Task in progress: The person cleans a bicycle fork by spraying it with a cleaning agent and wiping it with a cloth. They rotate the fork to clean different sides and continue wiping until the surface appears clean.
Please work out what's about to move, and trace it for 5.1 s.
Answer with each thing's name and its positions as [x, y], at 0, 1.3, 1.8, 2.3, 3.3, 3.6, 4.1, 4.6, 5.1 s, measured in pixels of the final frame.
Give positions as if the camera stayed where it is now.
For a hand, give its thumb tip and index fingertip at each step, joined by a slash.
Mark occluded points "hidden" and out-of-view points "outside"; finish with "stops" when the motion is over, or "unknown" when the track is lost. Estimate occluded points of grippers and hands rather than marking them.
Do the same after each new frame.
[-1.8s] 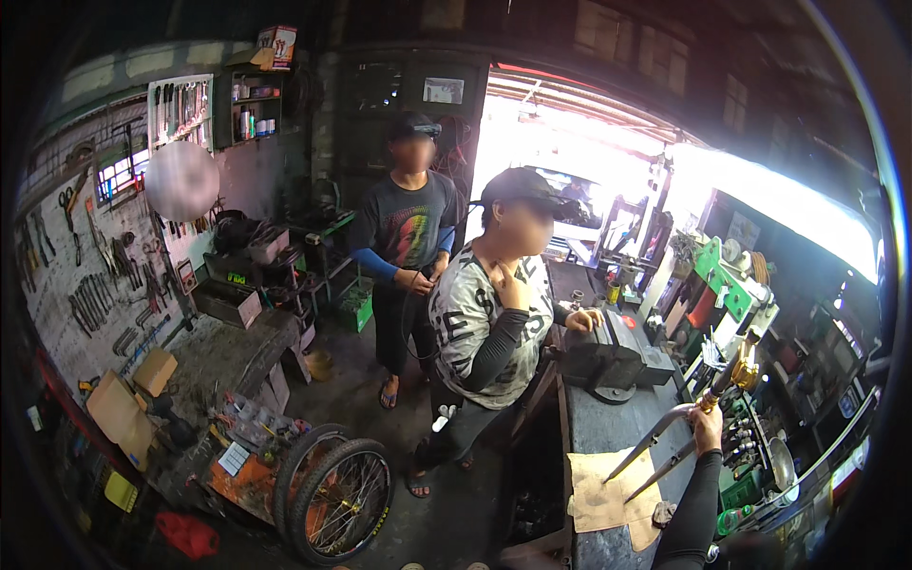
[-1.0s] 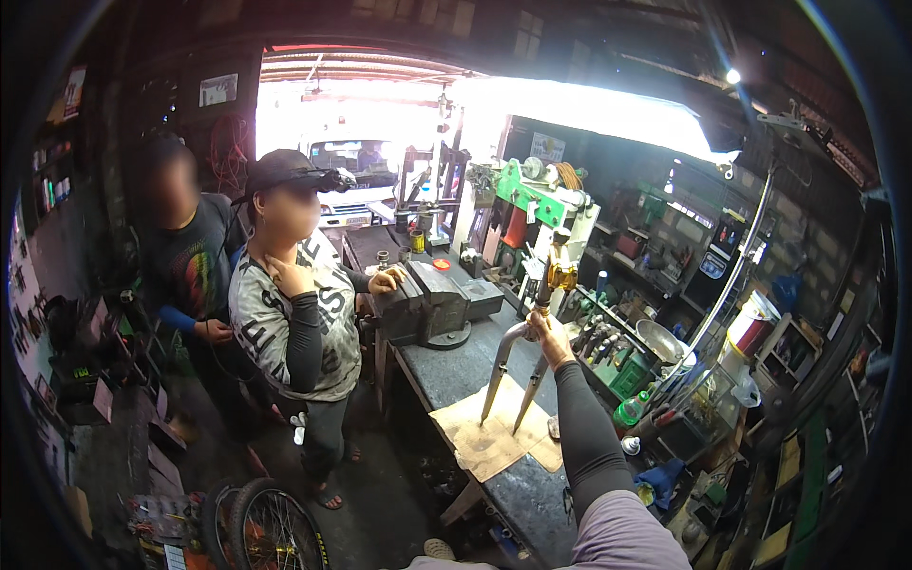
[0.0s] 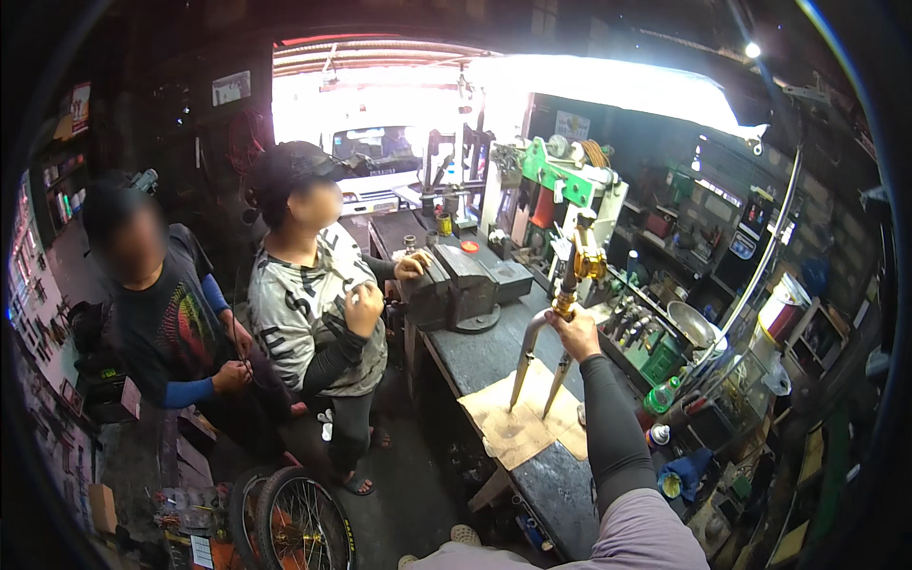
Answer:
silver bicycle fork with gold stem: [553, 319] [561, 331] [561, 329] [565, 324] [552, 344] [501, 387] [446, 445] [442, 484] [427, 493]
left hand: outside outside outside outside outside [366, 529]/[360, 515] [371, 516]/[346, 477] [377, 553]/[372, 526] [371, 549]/[370, 531]
right hand: [548, 315]/[557, 311] [563, 314]/[566, 316] [567, 315]/[571, 315] [567, 312]/[574, 305] [553, 351]/[550, 333] [498, 402]/[502, 379] [447, 463]/[443, 437] [444, 499]/[437, 471] [526, 491]/[534, 473]

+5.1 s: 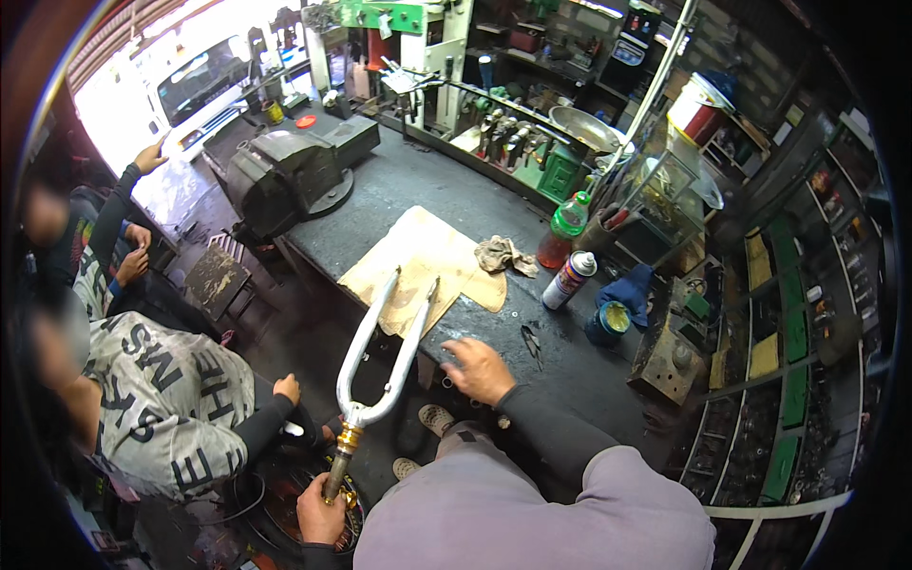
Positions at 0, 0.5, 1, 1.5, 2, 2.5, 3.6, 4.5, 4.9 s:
silver bicycle fork with gold stem: [355, 413] [355, 417] [367, 428] [372, 427] [375, 403] stops
aerosol spray can: [569, 281] [569, 281] [558, 263] [548, 317] [502, 346] [432, 391] [464, 318] [465, 316] [458, 311]
left hand: [343, 497]/[331, 480] [344, 488]/[330, 479] [370, 483]/[354, 476] [381, 479]/[370, 469] [382, 456]/[361, 446] stops
right hand: [445, 370]/[444, 347] [568, 287]/[619, 268] [565, 276]/[589, 247] [553, 299]/[517, 265] [470, 342]/[465, 301] [431, 400]/[407, 370] [433, 304]/[426, 273] [435, 310]/[434, 272] [430, 298]/[426, 265]

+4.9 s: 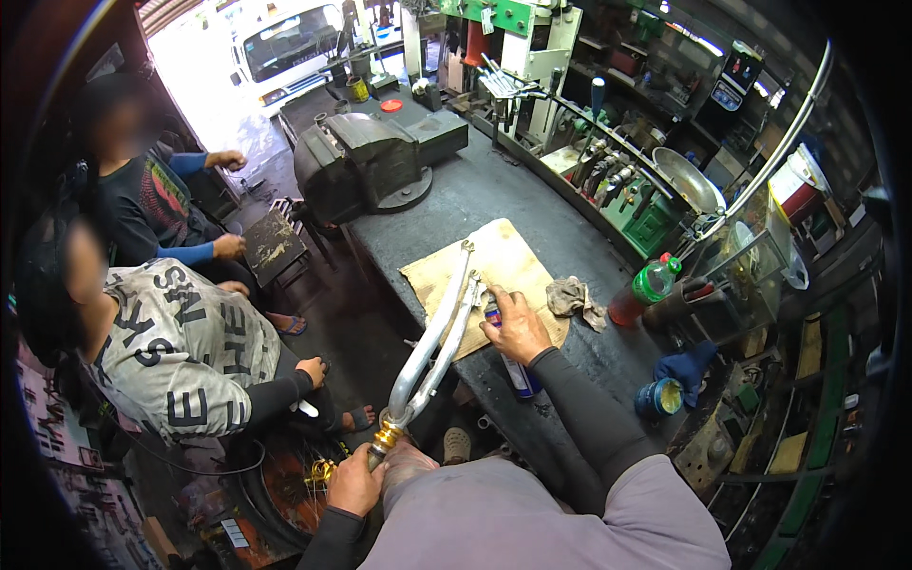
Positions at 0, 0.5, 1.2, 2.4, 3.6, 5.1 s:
silver bicycle fork with gold stem: [396, 413] [393, 410] [393, 416] [381, 422] [403, 426] [410, 444]
aerosol spray can: [509, 351] [498, 384] [493, 416] [520, 369] [509, 418] [609, 335]
left hand: [386, 465]/[368, 447] [385, 462]/[367, 444] [385, 462]/[370, 443] [365, 471]/[383, 460] [395, 482]/[392, 474] [399, 502]/[386, 474]
right hand: [486, 325]/[492, 289] [470, 366]/[470, 322] [463, 400]/[456, 360] [501, 345]/[515, 306] [486, 412]/[489, 371] [604, 343]/[647, 304]

